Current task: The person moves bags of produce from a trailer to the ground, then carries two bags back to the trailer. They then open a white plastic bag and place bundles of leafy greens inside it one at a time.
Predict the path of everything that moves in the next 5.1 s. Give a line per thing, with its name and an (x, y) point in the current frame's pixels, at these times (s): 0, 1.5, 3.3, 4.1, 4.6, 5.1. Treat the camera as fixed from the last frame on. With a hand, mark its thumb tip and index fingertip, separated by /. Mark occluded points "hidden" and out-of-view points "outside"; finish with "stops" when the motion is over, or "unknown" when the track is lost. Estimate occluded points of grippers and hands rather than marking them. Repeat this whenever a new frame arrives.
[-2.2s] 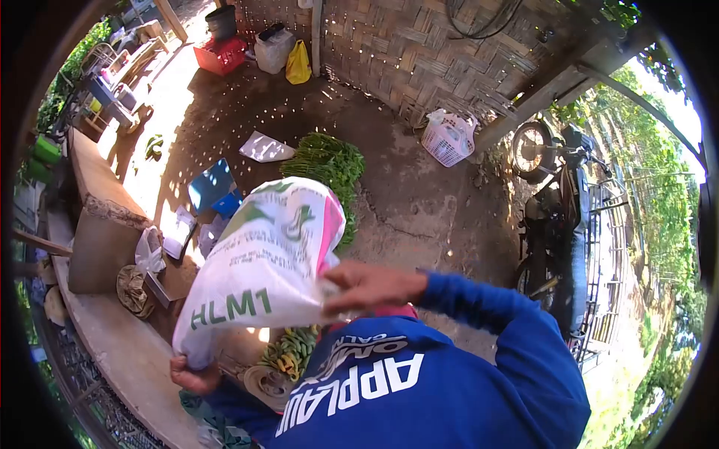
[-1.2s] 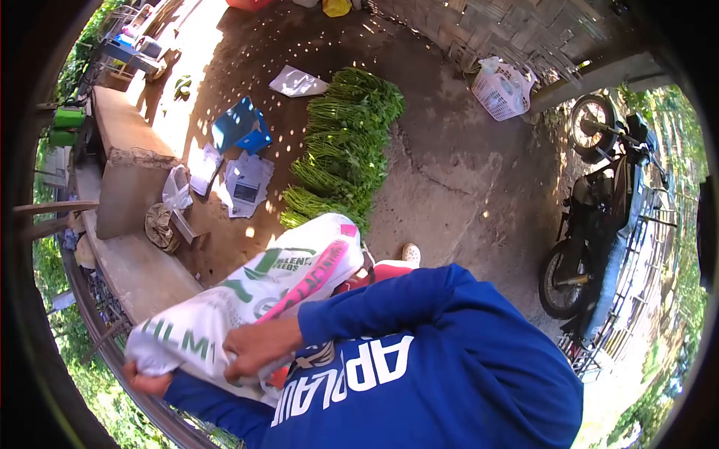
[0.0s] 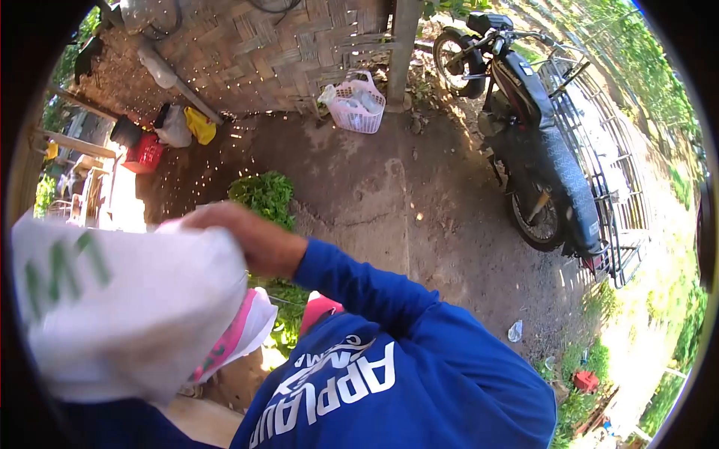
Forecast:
white feed sack with green and pink print: (146, 309) (259, 85) (188, 211) stops
right hand: (197, 235)/(184, 228) (231, 47)/(221, 45) (236, 124)/(236, 137) (285, 410)/(274, 411) (280, 305)/(283, 298) (324, 342)/(330, 336)

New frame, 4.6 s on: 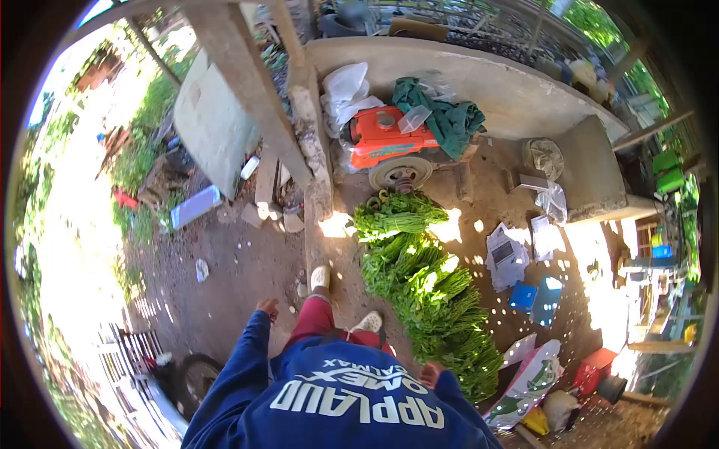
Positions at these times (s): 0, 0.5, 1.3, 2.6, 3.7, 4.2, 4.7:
large translucent white plastic bag: (346, 95) (346, 95) (341, 170) (392, 444) (314, 446) (324, 448) outside
left hand: (278, 299)/(277, 304) (337, 108)/(332, 101) (361, 225)/(360, 222) (504, 358)/(492, 352) outside outside outside
right hand: (428, 363)/(425, 369) (378, 349)/(374, 353) (379, 232)/(361, 233) outside outside outside outside

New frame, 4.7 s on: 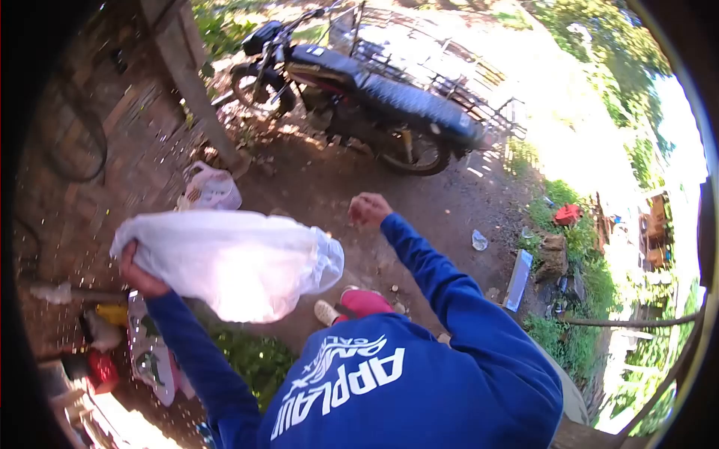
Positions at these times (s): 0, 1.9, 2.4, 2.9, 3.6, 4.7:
large translucent white plastic bag: (234, 260) (248, 162) (301, 252) (277, 177) (328, 287) (488, 243)
left hand: (130, 242)/(133, 228) (73, 186)/(68, 177) (272, 336)/(267, 340) (227, 296)/(219, 292) (297, 318)/(293, 317) (368, 189)/(360, 186)
right hand: (354, 202)/(353, 212) (369, 38)/(365, 44) (389, 268)/(396, 272) (375, 209)/(385, 200) (405, 267)/(411, 250) (680, 323)/(672, 324)

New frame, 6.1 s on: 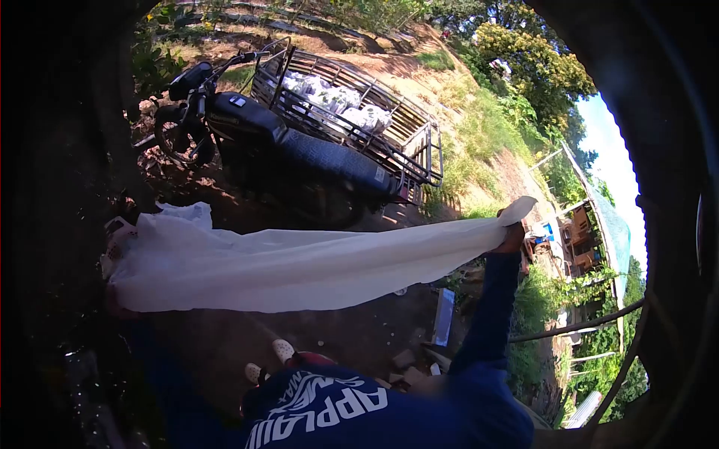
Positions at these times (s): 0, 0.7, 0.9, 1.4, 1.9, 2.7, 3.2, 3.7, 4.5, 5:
large translucent white plastic bag: (303, 267) (298, 293) (299, 294) (323, 315) (319, 318) (286, 317) (267, 322) (183, 351) (211, 333) (221, 358)
left hand: (111, 290)/(113, 280) (123, 346)/(121, 333) (111, 336)/(112, 324) (138, 343)/(143, 344) (121, 349)/(128, 356) (112, 366)/(117, 362) (114, 384)/(119, 374) (215, 327)/(215, 321) (222, 369)/(240, 366) (165, 345)/(136, 341)
right hand: (506, 219)/(503, 216) (472, 243)/(468, 228) (474, 245)/(469, 228) (480, 257)/(476, 244) (485, 254)/(481, 249) (439, 240)/(434, 236) (398, 243)/(406, 239) (254, 319)/(249, 317) (279, 335)/(267, 336) (289, 368)/(282, 378)

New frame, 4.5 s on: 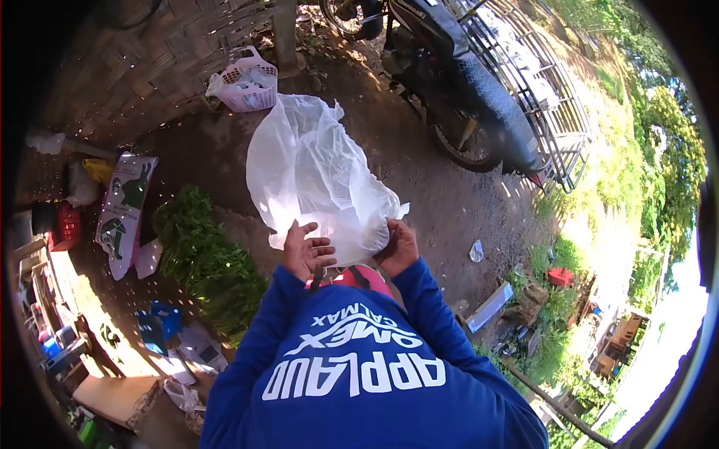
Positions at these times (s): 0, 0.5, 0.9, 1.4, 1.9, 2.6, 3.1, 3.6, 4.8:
large translucent white plastic bag: (318, 180) (311, 211) (336, 231) (343, 244) (331, 249) (361, 251) (326, 261) (328, 269) (362, 226)
left hand: (303, 223)/(321, 231) (254, 167)/(221, 149) (261, 193)/(269, 192) (287, 313)/(286, 297) (218, 259)/(226, 246) (281, 313)/(282, 307) (253, 267)/(255, 259) (299, 337)/(303, 329) (315, 244)/(311, 239)
right hand: (392, 222)/(377, 215) (376, 261)/(358, 267) (403, 274)/(388, 274) (450, 246)/(442, 239) (433, 258)/(426, 264) (458, 240)/(444, 238) (438, 257)/(421, 252) (408, 203)/(395, 209) (443, 153)/(403, 156)

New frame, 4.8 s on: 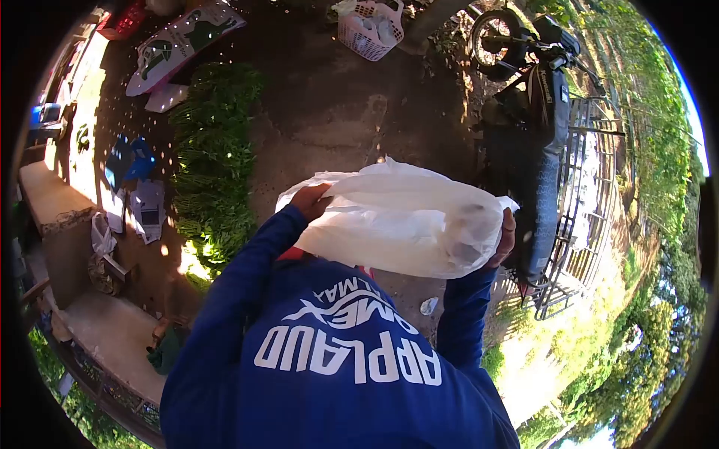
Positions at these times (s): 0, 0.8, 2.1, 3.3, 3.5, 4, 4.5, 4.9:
large translucent white plastic bag: (395, 219) (362, 179) (360, 174) (388, 180) (418, 197) (386, 171) (361, 153) (347, 187)
left hand: (333, 200)/(333, 193) (319, 158)/(327, 165) (311, 116)/(322, 113) (205, 169)/(214, 172) (229, 200)/(216, 188) (324, 160)/(331, 161) (326, 148)/(339, 150) (210, 158)/(224, 159)
right hand: (517, 221)/(485, 196) (381, 192)/(374, 200) (454, 153)/(421, 153) (508, 221)/(500, 199) (514, 212)/(505, 189) (464, 148)/(430, 142) (350, 199)/(343, 193) (472, 202)/(454, 178)

